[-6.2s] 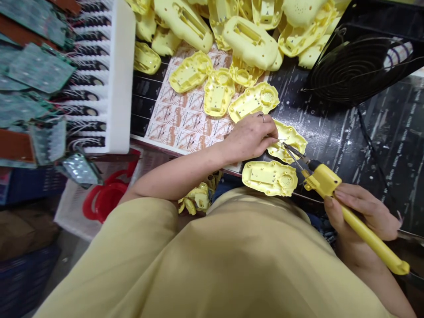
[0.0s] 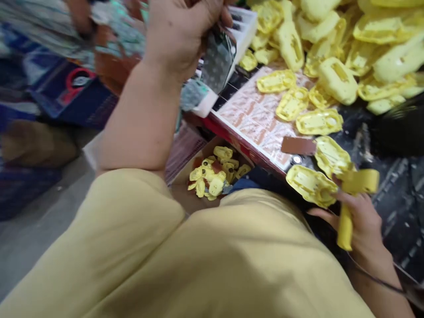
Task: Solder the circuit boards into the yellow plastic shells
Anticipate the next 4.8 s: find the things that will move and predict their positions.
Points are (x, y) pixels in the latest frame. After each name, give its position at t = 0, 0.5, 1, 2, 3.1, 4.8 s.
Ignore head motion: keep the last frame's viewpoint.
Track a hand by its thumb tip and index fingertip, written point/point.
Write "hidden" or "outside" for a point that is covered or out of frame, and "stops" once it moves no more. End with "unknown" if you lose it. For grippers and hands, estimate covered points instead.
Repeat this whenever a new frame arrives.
yellow soldering gun: (356, 187) (407, 212) (394, 221) (375, 235) (382, 233) (372, 239)
yellow plastic shell half: (311, 185) (320, 184) (322, 186) stops
left hand: outside/(236, 17) (313, 169)/(313, 174) (313, 174)/(306, 177) (313, 175)/(308, 180) (314, 175)/(306, 178) (308, 177)/(303, 181)
right hand: (317, 202)/(326, 197) (343, 213)/(354, 205) unknown

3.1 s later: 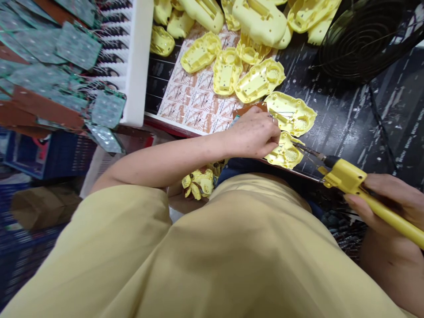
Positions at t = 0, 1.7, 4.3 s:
yellow soldering gun: (348, 178) (344, 186) (336, 146)
yellow plastic shell half: (260, 80) (260, 80) (294, 147)
left hand: (273, 142)/(270, 148) (270, 147)/(268, 152) (110, 63)/(107, 69)
right hand: (345, 190)/(355, 188) (324, 197)/(342, 194) (309, 159)/(302, 138)

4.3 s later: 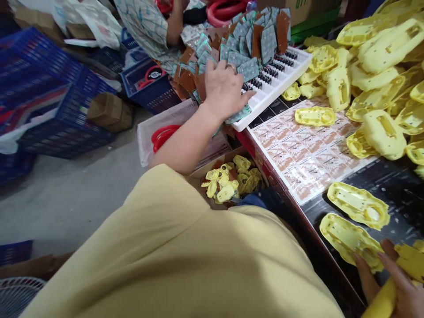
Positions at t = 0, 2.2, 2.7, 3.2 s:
yellow soldering gun: (401, 278) outside outside (369, 294)
yellow plastic shell half: (351, 241) (343, 223) stops
wired circuit board: (238, 113) hidden hidden (296, 182)
left hand: (262, 94)/(254, 93) (339, 209)/(334, 211) stops
right hand: (355, 261)/(362, 239) outside outside (344, 288)/(367, 302)

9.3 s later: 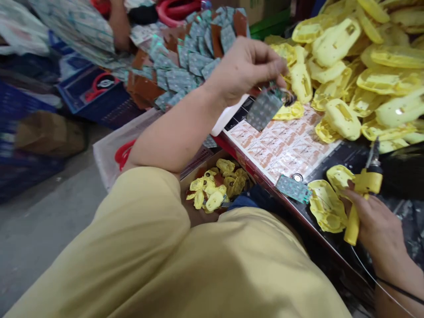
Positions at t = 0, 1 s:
yellow soldering gun: (363, 189) outside
yellow plastic shell half: (341, 181) (351, 205)
left hand: (315, 48)/(279, 81) (343, 190)/(345, 194)
right hand: (344, 200)/(336, 194) (409, 287)/outside

